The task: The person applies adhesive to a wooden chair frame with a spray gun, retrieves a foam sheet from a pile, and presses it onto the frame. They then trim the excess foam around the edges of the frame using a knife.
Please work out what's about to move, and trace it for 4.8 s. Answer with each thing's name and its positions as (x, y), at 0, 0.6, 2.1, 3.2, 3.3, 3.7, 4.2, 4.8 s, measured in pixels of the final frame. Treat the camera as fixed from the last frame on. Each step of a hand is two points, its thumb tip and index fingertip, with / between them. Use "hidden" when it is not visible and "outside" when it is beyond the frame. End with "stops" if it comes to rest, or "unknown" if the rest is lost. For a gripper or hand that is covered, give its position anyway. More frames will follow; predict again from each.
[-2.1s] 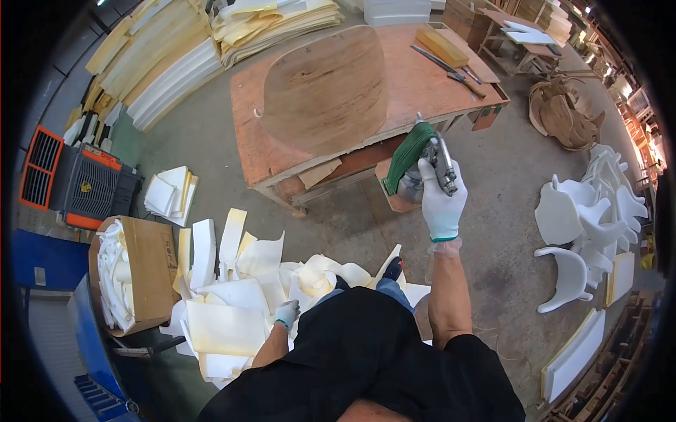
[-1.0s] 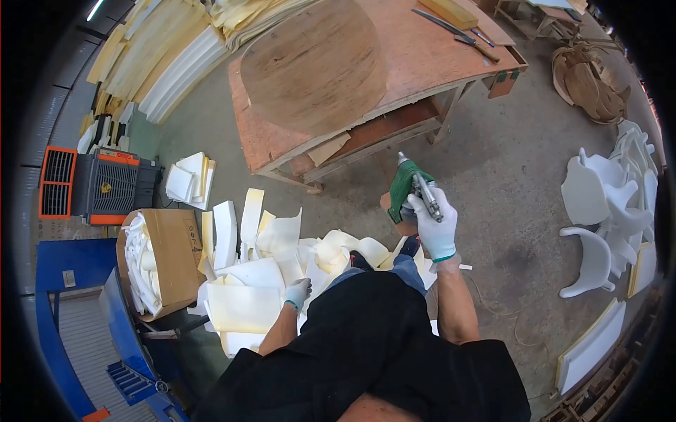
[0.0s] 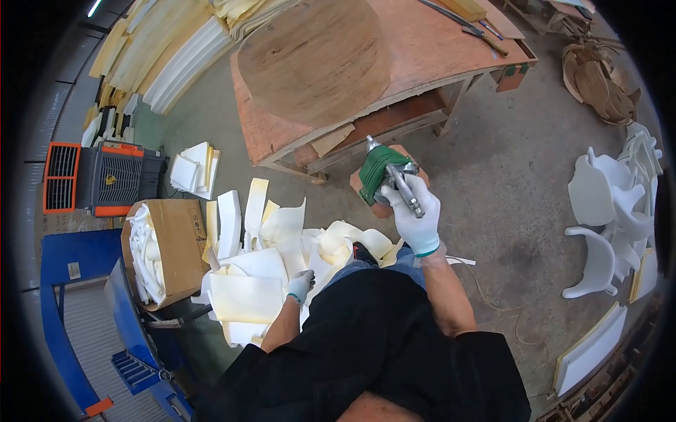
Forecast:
green-wrapped spray gun: (387, 177) (391, 176) (398, 202) (435, 175) (435, 173) (426, 173) (429, 160) (426, 135)
right hand: (384, 192)/(395, 183) (388, 184)/(395, 176) (397, 206)/(402, 197) (440, 177)/(447, 170) (440, 176)/(446, 169) (433, 178)/(440, 170) (441, 162)/(446, 156) (444, 137)/(450, 127)

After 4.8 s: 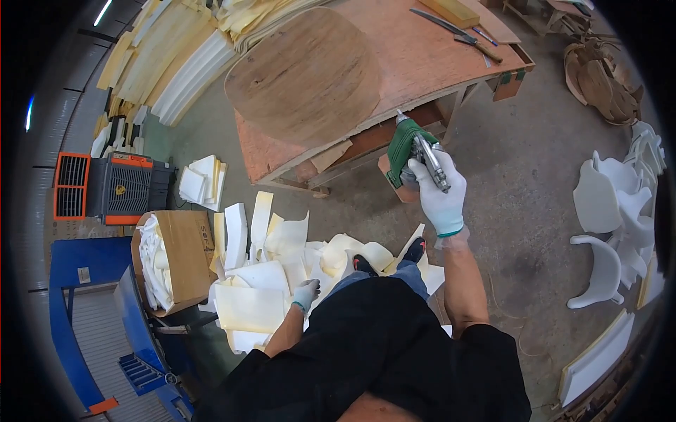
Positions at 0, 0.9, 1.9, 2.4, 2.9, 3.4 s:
green-wrapped spray gun: (411, 155) (421, 150) (430, 148) (459, 88) (436, 49) (417, 34)
left hand: (317, 279)/(318, 281) (322, 280)/(322, 282) (337, 267)/(336, 268) (363, 223)/(360, 224) (360, 185)/(361, 189) (401, 153)/(408, 146)
right hand: (413, 165)/(420, 154) (428, 156)/(434, 147) (445, 144)/(450, 136) (456, 60)/(459, 55) (436, 21)/(437, 25) (546, 198)/(556, 203)

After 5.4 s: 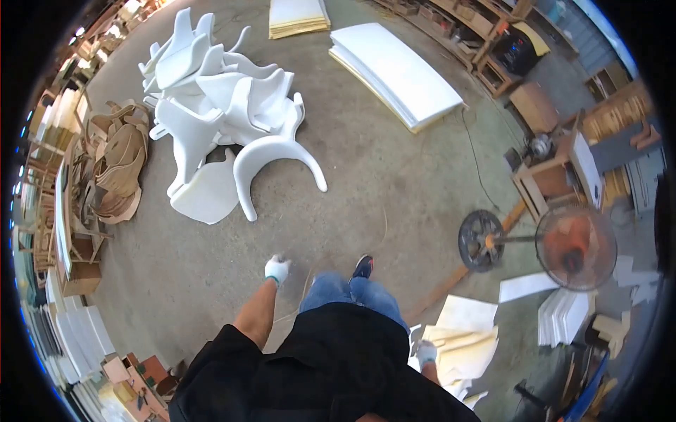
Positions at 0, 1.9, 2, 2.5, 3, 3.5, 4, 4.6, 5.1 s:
large white foam sheet: (297, 11) (297, 11) (297, 11) (296, 15) outside outside (378, 28) (356, 101) (318, 178)
left hand: (289, 260)/(283, 260) (280, 9)/(274, 15) (277, 15)/(269, 19) (274, 23)/(270, 23) outside outside outside (456, 17)/(458, 18) (487, 211)/(490, 213)
right hand: (417, 340)/(415, 344) (346, 9)/(351, 14) (339, 6)/(343, 11) (328, 1)/(334, 5) outside outside outside (269, 38)/(273, 39) (178, 129)/(177, 134)

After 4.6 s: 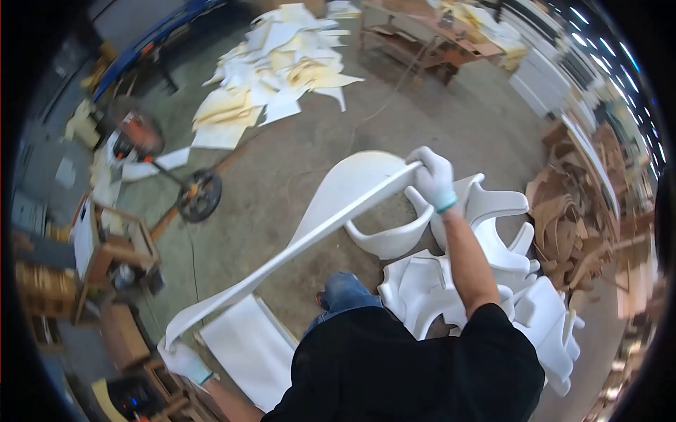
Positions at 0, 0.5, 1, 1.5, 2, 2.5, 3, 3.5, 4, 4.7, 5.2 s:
large white foam sheet: (317, 232) (342, 64) (331, 9) outside outside (377, 15) (375, 18) (370, 19) (356, 6) outside outside
left hand: (169, 337)/(167, 337) (231, 85)/(229, 84) (279, 18)/(277, 14) outside (322, 9)/(325, 8) (321, 23)/(332, 25) (320, 32)/(324, 31) (318, 38)/(319, 38) (310, 22)/(310, 23) outside outside
right hand: (417, 167)/(409, 157) (441, 82)/(439, 80) (392, 35)/(393, 31) (373, 5)/(376, 4) outside outside outside outside outside outside outside

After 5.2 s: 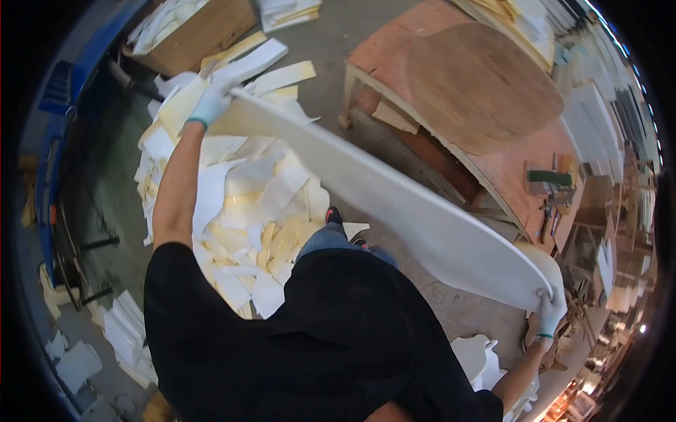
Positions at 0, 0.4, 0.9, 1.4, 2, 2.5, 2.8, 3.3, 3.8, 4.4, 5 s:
large white foam sheet: (401, 211) (380, 158) (414, 137) (462, 127) (492, 85) (493, 83) (479, 78) (499, 96) (487, 93) (487, 108) (511, 85)
left hand: (229, 93)/(239, 84) (247, 63)/(250, 56) (260, 29)/(259, 22) (290, 10)/(293, 3) outside outside outside outside (414, 53)/(403, 49) (407, 43)/(398, 42) (487, 70)/(472, 29)
right hand: (544, 293)/(543, 287) (560, 280)/(555, 279) (570, 270)/(567, 269) (584, 265)/(583, 262) (603, 231)/(602, 229) (604, 202)/(602, 203) (606, 197)/(603, 196) (606, 195)/(604, 191) (606, 200)/(604, 199) (605, 197)/(604, 198) (609, 180)/(613, 169)

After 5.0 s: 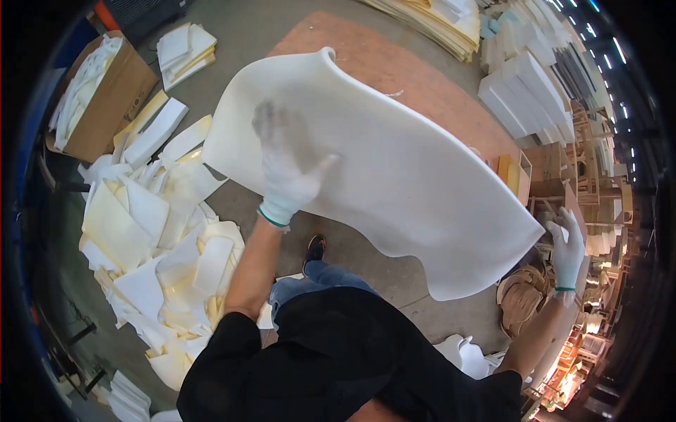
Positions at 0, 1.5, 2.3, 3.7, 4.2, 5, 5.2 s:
large white foam sheet: (370, 174) outside outside outside outside outside outside
left hand: (332, 155)/(286, 106) outside outside outside outside outside outside
right hand: (555, 228)/(563, 209) outside outside outside outside outside outside

